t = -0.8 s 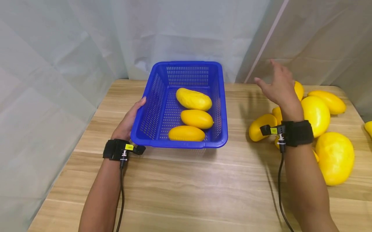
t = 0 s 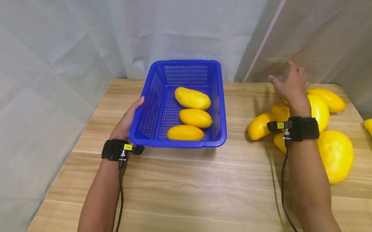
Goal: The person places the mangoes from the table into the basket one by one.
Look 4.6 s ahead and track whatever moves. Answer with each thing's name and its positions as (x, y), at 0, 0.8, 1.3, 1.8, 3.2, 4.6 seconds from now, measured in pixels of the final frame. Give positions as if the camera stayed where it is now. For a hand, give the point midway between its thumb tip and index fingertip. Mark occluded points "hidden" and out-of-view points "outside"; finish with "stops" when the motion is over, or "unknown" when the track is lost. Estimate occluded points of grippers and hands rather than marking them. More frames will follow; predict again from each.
small orange-yellow mango: hidden (290, 90) (286, 89) (278, 92) (275, 77) (251, 73)
right hand: (276, 67) (282, 74) (277, 80) (270, 87) (269, 73) (244, 69)

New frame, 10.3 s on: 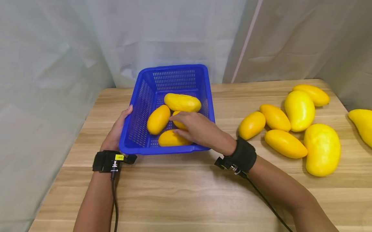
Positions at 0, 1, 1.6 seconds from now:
right hand: (165, 126) (164, 124) (172, 113)

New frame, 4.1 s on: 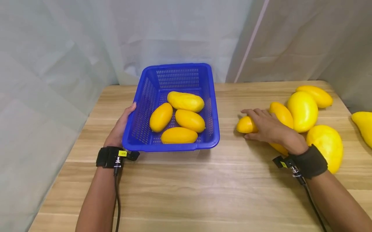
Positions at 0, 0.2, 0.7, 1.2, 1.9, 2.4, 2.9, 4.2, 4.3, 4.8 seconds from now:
oval orange-yellow mango: (250, 124) (247, 123) (248, 124) (249, 119) (253, 110) (253, 103) (253, 100) (227, 111) (226, 112) (220, 116)
right hand: (237, 124) (237, 124) (239, 127) (240, 122) (245, 111) (245, 101) (244, 97) (220, 110) (218, 112) (213, 116)

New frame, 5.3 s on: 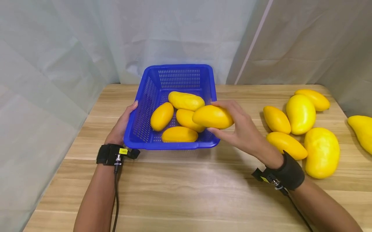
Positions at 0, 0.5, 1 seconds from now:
oval orange-yellow mango: (213, 117) (200, 119) (176, 120)
right hand: (205, 117) (191, 119) (166, 120)

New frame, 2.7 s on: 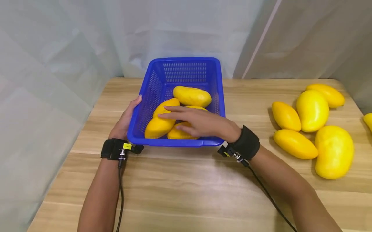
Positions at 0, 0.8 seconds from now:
right hand: (162, 122) (167, 109)

